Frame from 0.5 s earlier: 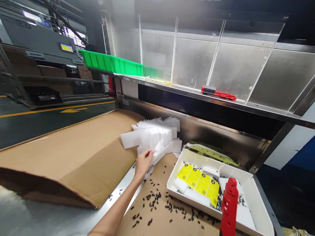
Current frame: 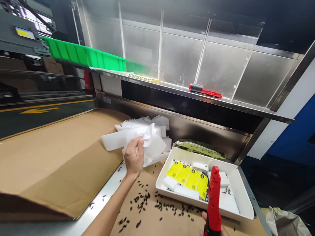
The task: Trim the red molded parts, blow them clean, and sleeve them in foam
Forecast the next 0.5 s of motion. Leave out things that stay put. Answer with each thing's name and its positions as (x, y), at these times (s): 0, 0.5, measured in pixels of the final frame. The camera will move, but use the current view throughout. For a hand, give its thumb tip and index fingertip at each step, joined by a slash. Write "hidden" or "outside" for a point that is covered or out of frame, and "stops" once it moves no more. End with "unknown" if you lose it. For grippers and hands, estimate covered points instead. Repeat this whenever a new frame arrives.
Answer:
white foam sleeve: (152, 142) (209, 190)
left hand: (144, 138)/(145, 141) (214, 176)/(210, 187)

